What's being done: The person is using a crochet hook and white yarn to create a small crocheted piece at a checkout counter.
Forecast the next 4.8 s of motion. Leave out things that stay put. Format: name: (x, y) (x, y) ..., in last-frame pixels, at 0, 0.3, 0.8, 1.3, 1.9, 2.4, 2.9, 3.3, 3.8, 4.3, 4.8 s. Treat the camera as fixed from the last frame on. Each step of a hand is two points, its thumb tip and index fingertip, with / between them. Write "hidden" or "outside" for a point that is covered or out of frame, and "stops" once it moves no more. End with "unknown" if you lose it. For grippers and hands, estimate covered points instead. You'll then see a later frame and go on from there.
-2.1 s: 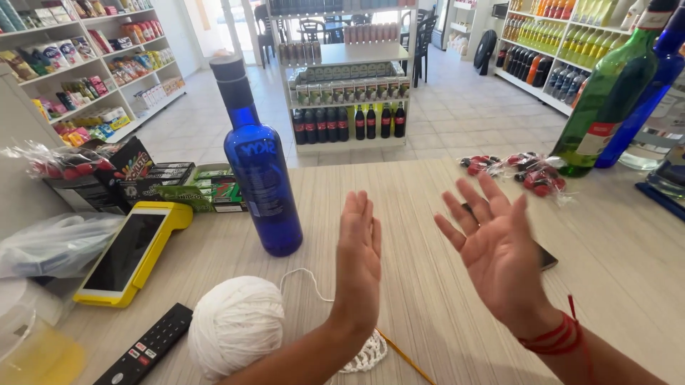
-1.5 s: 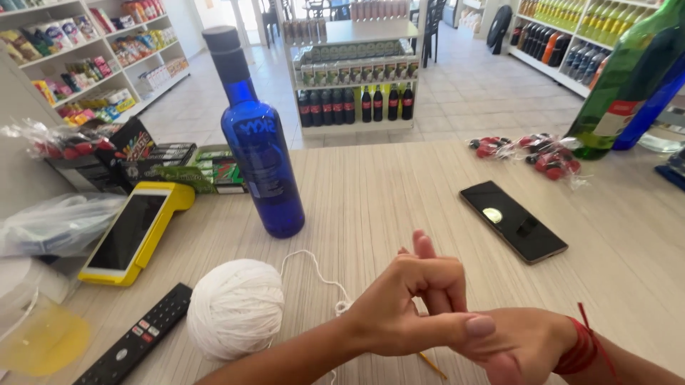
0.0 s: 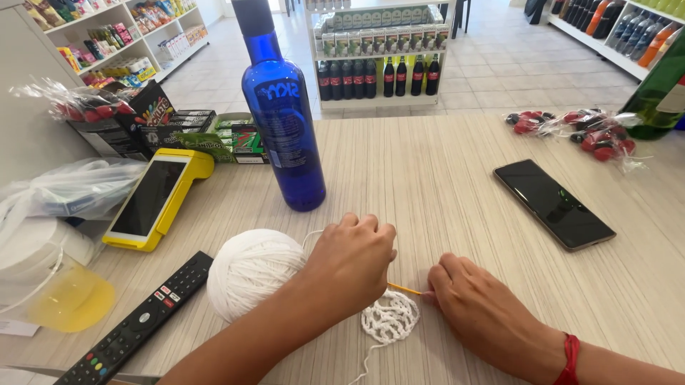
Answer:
gold crochet hook: (411, 291) (434, 265) (450, 261) (450, 257) (467, 255) (464, 258) (470, 259) (471, 256) (473, 249) (467, 255) (470, 255)
small white crocheted piece: (390, 317) (405, 294) (436, 286) (439, 287) (439, 290) (437, 295) (438, 289) (435, 285) (437, 280) (435, 286) (434, 286)
left hand: (392, 253)/(381, 257) (413, 273)/(404, 231) (444, 268)/(441, 268) (449, 285)/(438, 272) (453, 272)/(448, 274) (452, 269)/(443, 279) (458, 291)/(435, 263) (445, 292)/(437, 267) (444, 272)/(437, 261) (456, 297)/(457, 265) (453, 303)/(448, 287)
right hand: (429, 292)/(441, 299) (449, 269)/(465, 273) (465, 268)/(453, 268) (466, 270)/(454, 275) (458, 270)/(458, 279) (456, 275)/(461, 285) (457, 278)/(465, 292) (462, 273)/(470, 288) (466, 267)/(478, 283) (461, 273)/(470, 287) (461, 272)/(472, 284)

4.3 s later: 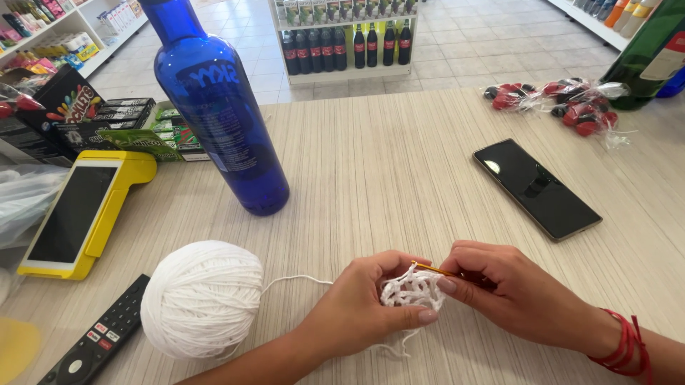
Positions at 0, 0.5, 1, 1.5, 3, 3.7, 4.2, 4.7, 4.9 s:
small white crocheted piece: (412, 292) (412, 291) (412, 295) (410, 296) (417, 288) (418, 282) stops
left hand: (435, 317)/(434, 275) (432, 320)/(426, 300) (440, 295)/(425, 299) (434, 295)/(423, 294) (422, 273)/(423, 285) (420, 268)/(416, 286) (433, 290)/(411, 286) (428, 293)/(409, 277) (430, 297)/(414, 272)

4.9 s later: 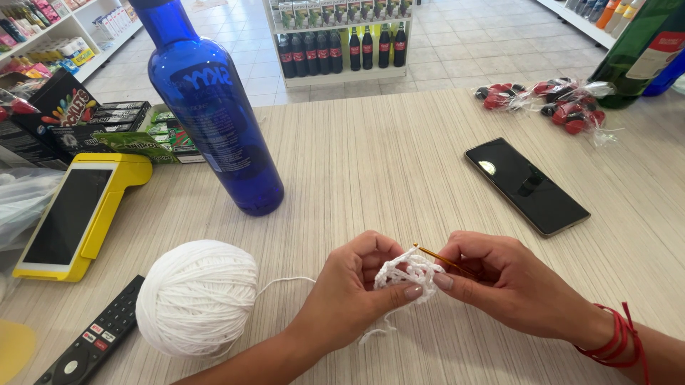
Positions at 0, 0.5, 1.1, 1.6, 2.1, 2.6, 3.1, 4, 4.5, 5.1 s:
gold crochet hook: (446, 261) (448, 260) (451, 255) (457, 246) (460, 244) (454, 252) (430, 265) (430, 267) (429, 269) (427, 274)
small white crocheted piece: (409, 275) (409, 273) (413, 272) (414, 263) (417, 258) (414, 270) (414, 287) (414, 286) (414, 288) (404, 293)
left hand: (423, 293)/(407, 269) (425, 304)/(408, 267) (423, 303)/(417, 260) (416, 295)/(418, 254) (408, 264)/(401, 262) (407, 260)/(417, 259) (410, 264)/(411, 271) (407, 267)/(410, 269) (422, 283)/(418, 274) (426, 283)/(411, 282)
right hand: (433, 278)/(436, 289) (434, 278)/(436, 287) (437, 272)/(443, 281) (444, 264)/(445, 274) (446, 260)/(451, 274) (442, 267)/(452, 283) (439, 269)/(446, 294) (441, 271)/(429, 284) (438, 274)/(430, 286) (438, 280)/(425, 285)

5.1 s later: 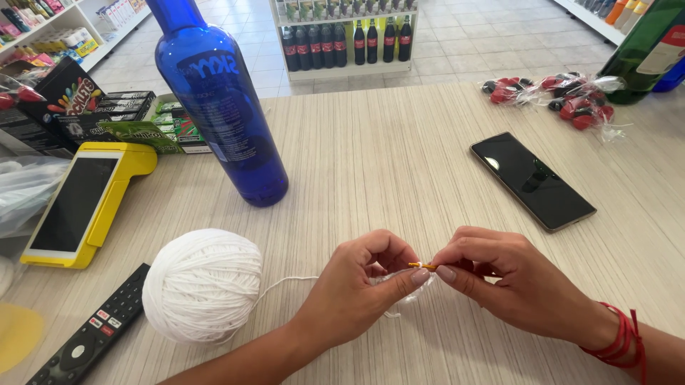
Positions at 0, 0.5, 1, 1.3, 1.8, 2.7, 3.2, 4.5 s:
gold crochet hook: (430, 266) (431, 262) (439, 257) (466, 244) (472, 237) (492, 223) (497, 216) (485, 220)
small white crocheted piece: (408, 284) (407, 283) (400, 282) (408, 278) (431, 266) (437, 235) (443, 229) (434, 241)
left hand: (430, 274)/(414, 274) (426, 268)/(408, 270) (422, 264)/(406, 266) (424, 265)/(408, 267) (410, 255)/(405, 252) (374, 210)/(378, 212) (387, 225)/(383, 230) (435, 278)/(408, 197)
right hand: (441, 272)/(428, 277) (441, 268)/(430, 273) (444, 265)/(439, 261) (442, 263)/(440, 247) (444, 259)/(437, 263) (458, 224)/(446, 238) (466, 209)/(452, 230) (451, 220)/(446, 235)

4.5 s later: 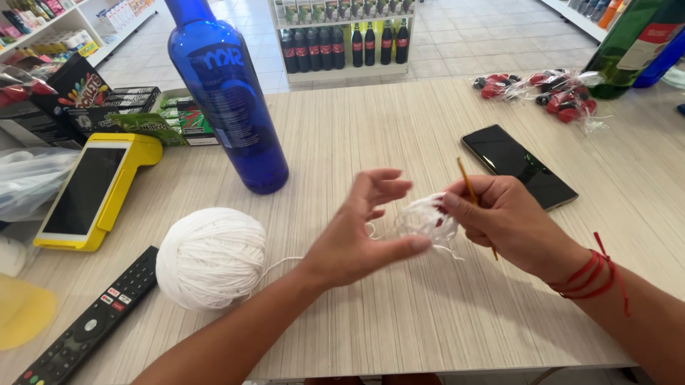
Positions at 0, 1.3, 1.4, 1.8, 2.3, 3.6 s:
gold crochet hook: (474, 199) (455, 213) (453, 218) (480, 200) (502, 178) (523, 150)
small white crocheted piece: (427, 220) (407, 229) (407, 232) (426, 216) (444, 187) (462, 160)
left hand: (426, 246)/(402, 178) (401, 212)/(395, 216) (405, 214)/(395, 219) (422, 246)/(416, 246) (396, 214)/(392, 224) (350, 175)/(348, 189)
right hand: (442, 199)/(439, 215) (426, 237)/(421, 230) (423, 237)/(423, 234) (447, 205)/(442, 208) (471, 177)/(465, 178) (488, 151)/(486, 152)

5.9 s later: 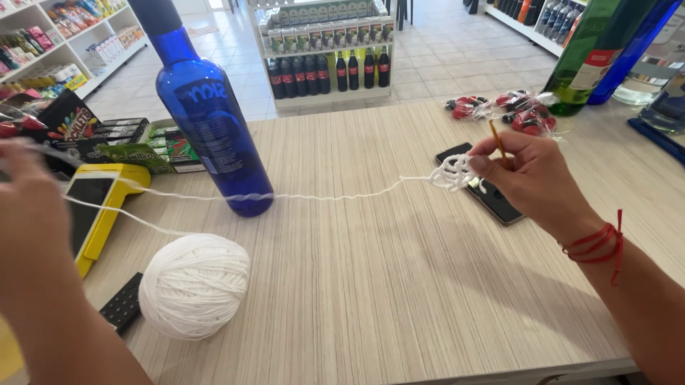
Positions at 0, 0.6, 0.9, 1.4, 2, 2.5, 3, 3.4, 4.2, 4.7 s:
gold crochet hook: (503, 155) (475, 186) (483, 181) (541, 140) (568, 129) (466, 192) (475, 192) (484, 184) (525, 149) (469, 206)
small white crocheted piece: (455, 173) (426, 214) (430, 206) (478, 159) (512, 133) (417, 221) (423, 214) (430, 202) (473, 154) (415, 222)
left hand: (10, 139)/(19, 178) (388, 252)/(366, 223) (372, 238)/(362, 243) (347, 230)/(336, 242) (326, 243)/(315, 247) (394, 258)/(382, 248) (406, 266)/(387, 240) (391, 254)/(380, 258) (344, 262)/(336, 262) (404, 262)/(395, 251)
right hand: (470, 160)/(471, 167) (446, 201)/(442, 200) (450, 193)/(448, 196) (504, 139)/(501, 138) (532, 120)/(532, 120) (436, 203)/(432, 208) (442, 198)/(438, 201) (451, 186)/(448, 190) (495, 139)/(494, 144) (439, 208)/(433, 208)

